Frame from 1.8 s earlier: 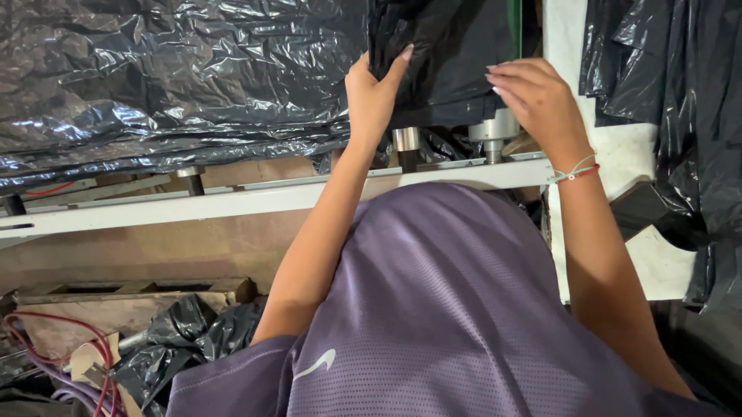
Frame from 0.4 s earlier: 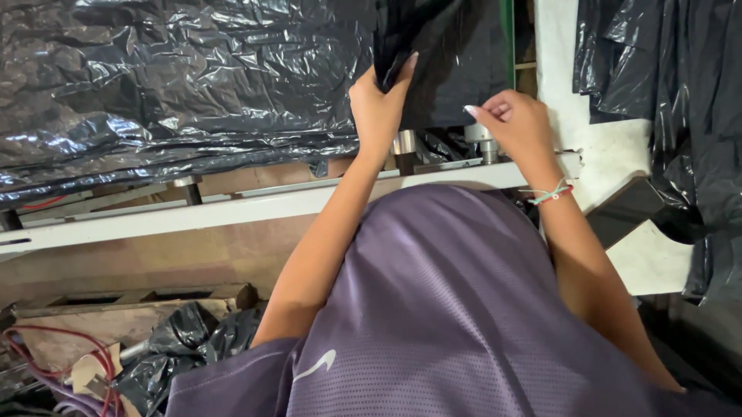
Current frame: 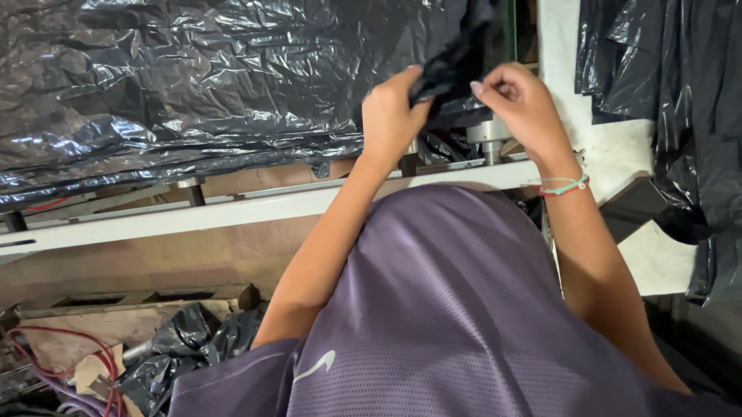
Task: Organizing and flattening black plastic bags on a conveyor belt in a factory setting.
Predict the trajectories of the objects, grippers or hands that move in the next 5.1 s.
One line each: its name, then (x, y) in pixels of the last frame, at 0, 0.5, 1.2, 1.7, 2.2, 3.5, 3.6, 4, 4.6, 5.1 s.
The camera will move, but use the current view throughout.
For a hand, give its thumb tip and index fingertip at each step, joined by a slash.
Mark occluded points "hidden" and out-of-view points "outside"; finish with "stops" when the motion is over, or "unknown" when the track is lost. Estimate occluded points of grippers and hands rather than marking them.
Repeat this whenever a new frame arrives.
left hand: (427, 95)/(424, 74) (408, 62)/(402, 77) (420, 94)/(419, 67) (405, 64)/(390, 93) (431, 101)/(440, 72) (416, 98)/(415, 97) (422, 102)/(424, 82) (420, 87)/(414, 86) (418, 91)/(420, 76) (396, 59)/(393, 76)
right hand: (474, 85)/(483, 97) (487, 103)/(503, 109) (488, 73)/(488, 85) (475, 113)/(481, 117) (473, 92)/(481, 93) (468, 94)/(476, 112) (470, 86)/(470, 108) (474, 64)/(470, 75) (479, 101)/(486, 111) (495, 80)/(489, 89)

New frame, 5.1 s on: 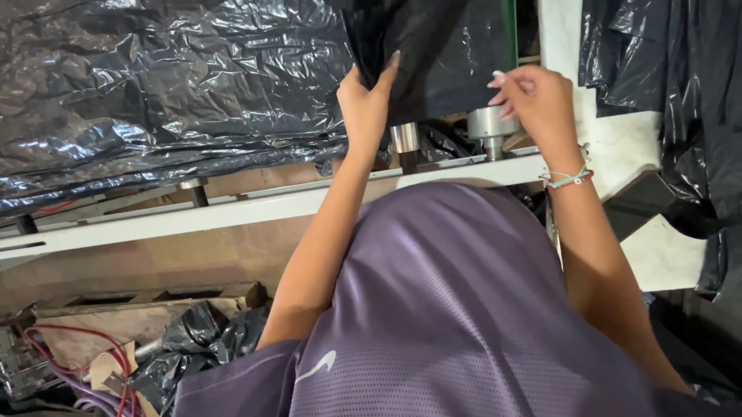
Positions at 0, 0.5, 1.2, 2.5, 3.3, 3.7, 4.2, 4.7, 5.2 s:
left hand: (395, 58)/(393, 75) (414, 70)/(399, 93) (413, 56)/(396, 74) (416, 57)/(396, 51) (417, 58)/(399, 58) (418, 59)/(396, 52) (441, 82)/(437, 38) (418, 59)/(400, 72) (422, 61)/(400, 58)
right hand: (497, 76)/(491, 86) (471, 82)/(477, 93) (502, 70)/(490, 86) (486, 74)/(494, 84) (481, 86)/(494, 66) (485, 68)/(489, 86) (484, 56)/(479, 65) (470, 77)/(483, 80) (476, 43)/(463, 39)

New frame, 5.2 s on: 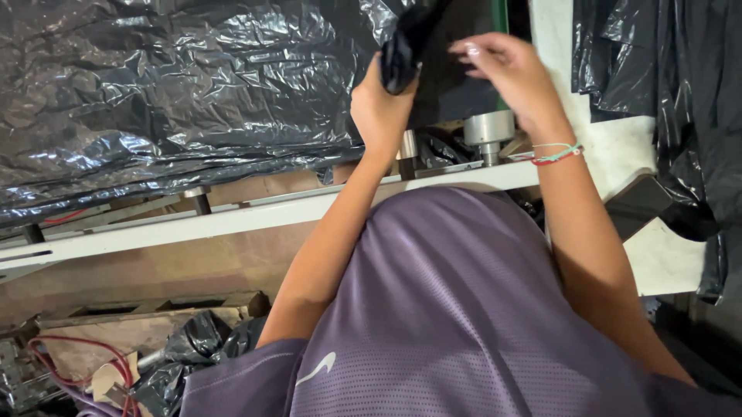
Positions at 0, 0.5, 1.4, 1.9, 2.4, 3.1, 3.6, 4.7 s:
left hand: (418, 68)/(396, 66) (414, 68)/(392, 70) (431, 87)/(426, 54) (415, 67)/(396, 71) (416, 67)/(399, 78) (409, 72)/(392, 70) (412, 63)/(397, 74) (410, 80)/(395, 75)
right hand: (469, 51)/(458, 47) (493, 73)/(506, 85) (480, 40)/(479, 52) (489, 87)/(498, 96) (483, 75)/(497, 54) (480, 46)/(487, 44) (459, 76)/(471, 83) (476, 80)/(480, 85)

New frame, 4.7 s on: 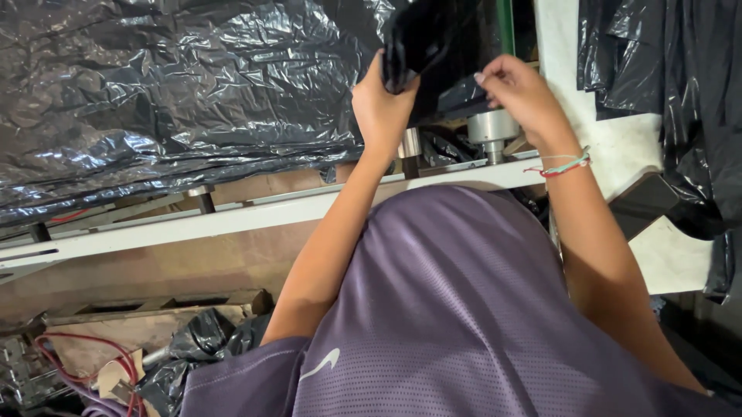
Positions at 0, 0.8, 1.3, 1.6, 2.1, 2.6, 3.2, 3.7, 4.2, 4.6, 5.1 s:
left hand: (412, 78)/(397, 74) (415, 63)/(397, 76) (419, 65)/(402, 69) (416, 97)/(421, 58) (413, 66)/(397, 77) (416, 71)/(404, 72) (420, 65)/(400, 65) (413, 97)/(418, 61) (418, 68)/(398, 80) (419, 70)/(402, 72) (454, 89)/(420, 59)
right hand: (479, 78)/(482, 83) (488, 92)/(498, 99) (490, 74)/(507, 85) (465, 61)/(491, 42) (478, 85)/(490, 86) (487, 76)/(495, 102) (476, 37)/(471, 80) (477, 81)/(488, 98) (493, 62)/(501, 69) (481, 71)/(494, 80) (475, 57)/(480, 62)

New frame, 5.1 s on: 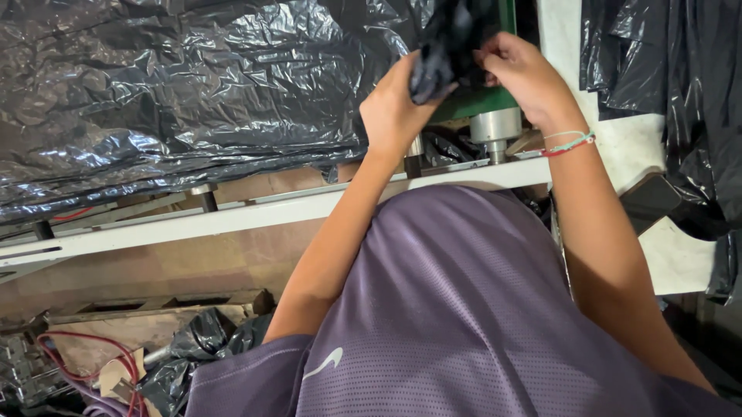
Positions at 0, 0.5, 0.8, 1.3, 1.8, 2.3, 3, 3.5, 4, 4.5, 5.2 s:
left hand: (456, 88)/(422, 57) (423, 64)/(400, 60) (425, 64)/(401, 78) (422, 63)/(397, 63) (421, 65)/(399, 66) (422, 89)/(419, 59) (422, 62)/(405, 65) (416, 60)/(402, 63) (454, 91)/(426, 59) (421, 65)/(401, 71) (422, 64)/(404, 67)
right hand: (477, 56)/(482, 61) (456, 100)/(484, 76) (478, 69)/(484, 74) (496, 50)/(499, 57) (485, 74)/(496, 84) (472, 42)/(472, 61) (486, 70)/(498, 73) (486, 57)/(504, 56) (490, 56)/(499, 37) (486, 73)/(509, 80) (497, 63)/(498, 68)

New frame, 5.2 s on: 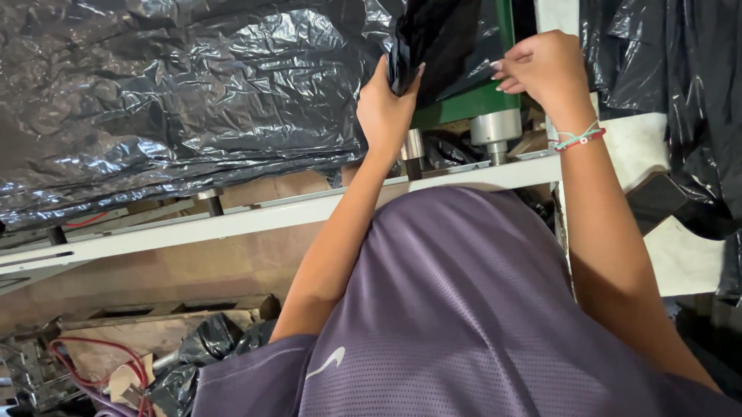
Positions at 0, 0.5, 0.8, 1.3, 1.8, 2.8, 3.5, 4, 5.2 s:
stack of flat black plastic bags: (275, 71) (275, 70) (273, 71) (276, 70) (272, 71) (267, 70) outside stops
left hand: (420, 68)/(403, 71) (436, 95)/(422, 60) (420, 68)/(402, 70) (419, 68)/(401, 63) (421, 66)/(404, 68) (423, 66)/(400, 62) (391, 167)/(417, 106) (357, 167)/(393, 149) (588, 123)/(608, 128)
right hand: (495, 66)/(496, 71) (472, 35)/(471, 52) (491, 60)/(509, 72) (512, 42)/(522, 63) (492, 45)/(499, 59) (490, 40)/(496, 48) (476, 107)/(481, 55) (419, 97)/(449, 48) outside

